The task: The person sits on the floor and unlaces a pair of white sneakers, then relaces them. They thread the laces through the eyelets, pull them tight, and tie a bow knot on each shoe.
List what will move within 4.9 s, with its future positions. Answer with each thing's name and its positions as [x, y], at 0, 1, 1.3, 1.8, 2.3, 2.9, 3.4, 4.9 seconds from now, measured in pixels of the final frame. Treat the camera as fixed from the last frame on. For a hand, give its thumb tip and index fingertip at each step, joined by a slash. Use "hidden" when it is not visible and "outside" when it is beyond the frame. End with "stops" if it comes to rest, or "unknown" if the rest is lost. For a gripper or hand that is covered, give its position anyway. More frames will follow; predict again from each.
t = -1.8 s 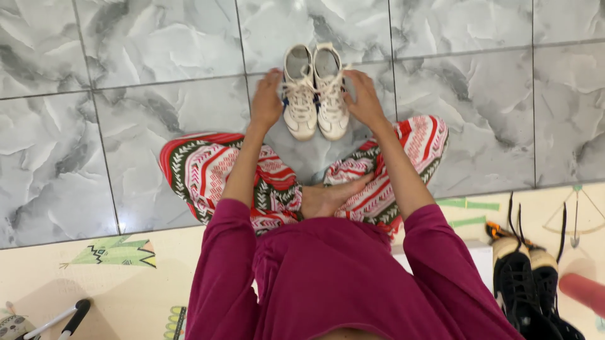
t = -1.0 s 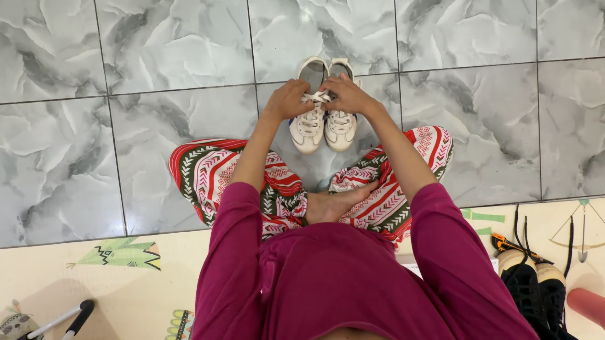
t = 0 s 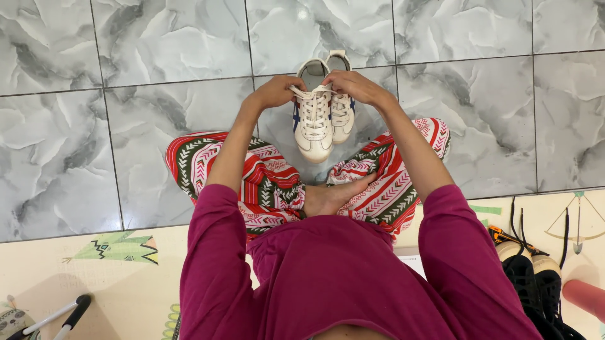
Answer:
white sneaker with blue stripes: [313, 110] [301, 98] [296, 98] [308, 95] [309, 92] [333, 85] [336, 92] [336, 94]
white sneaker with blue stripes: [341, 100] [341, 100] [341, 100] [341, 100] [360, 95] [291, 86] [304, 96] [305, 90]
left hand: [294, 95]/[305, 94] [300, 123]/[308, 113] [314, 129]/[314, 109] [315, 126]/[317, 111] [314, 143]/[318, 122] [306, 132]/[309, 125] [302, 115]/[288, 101] [305, 114]/[292, 99]
right hand: [333, 83]/[325, 88] [313, 105]/[301, 91] [313, 100]/[307, 94] [324, 76]/[317, 57] [382, 98]/[377, 82] [296, 103]/[293, 77] [338, 115]/[346, 103] [340, 111]/[359, 87]

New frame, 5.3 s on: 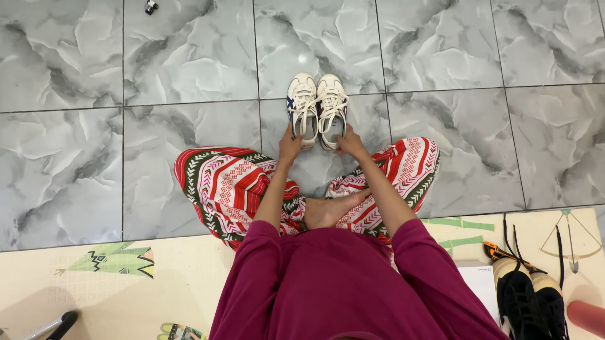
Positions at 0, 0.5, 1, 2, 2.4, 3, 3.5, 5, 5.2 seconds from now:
white sneaker with blue stripes: [331, 111] [330, 110] [331, 109] [330, 105] [334, 108] [343, 57] [352, 53] [358, 52] [358, 51]
white sneaker with blue stripes: [302, 110] [301, 109] [302, 109] [300, 105] [304, 106] [294, 57] [301, 56] stops
left hand: [300, 134]/[289, 123] [297, 133]/[288, 121] [298, 132]/[288, 121] [300, 131]/[290, 122] [302, 138]/[291, 125] [290, 119]/[274, 85] [300, 123]/[281, 82] stops
right hand: [335, 137]/[343, 125] [336, 133]/[344, 123] [337, 132]/[341, 123] [337, 128]/[345, 118] [333, 138]/[334, 131] [341, 118]/[351, 84] [351, 116]/[369, 77] stops

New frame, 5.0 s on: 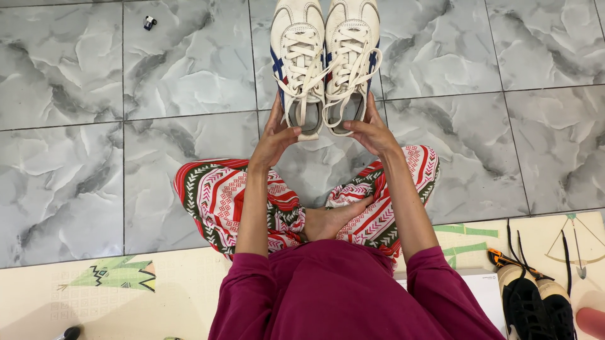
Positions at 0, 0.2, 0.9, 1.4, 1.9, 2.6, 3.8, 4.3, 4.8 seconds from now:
white sneaker with blue stripes: [352, 62] [352, 62] [354, 62] [354, 61] [354, 62] [352, 64] [350, 66] [327, 102] [327, 117]
white sneaker with blue stripes: [299, 64] [300, 64] [301, 64] [300, 63] [302, 64] [299, 62] [298, 64] [296, 106] [298, 118]
left hand: [299, 130]/[281, 90] [299, 130]/[281, 90] [299, 130]/[281, 90] [299, 130]/[281, 89] [299, 129]/[282, 88] [298, 130]/[279, 87] [296, 129]/[280, 88] [297, 142]/[288, 120] [299, 146]/[288, 128]
right hand: [347, 125]/[364, 86] [348, 124]/[367, 88] [349, 125]/[365, 86] [348, 125]/[365, 86] [348, 126]/[363, 85] [347, 128]/[363, 86] [346, 127]/[360, 86] [335, 136]/[337, 116] [334, 142]/[339, 126]

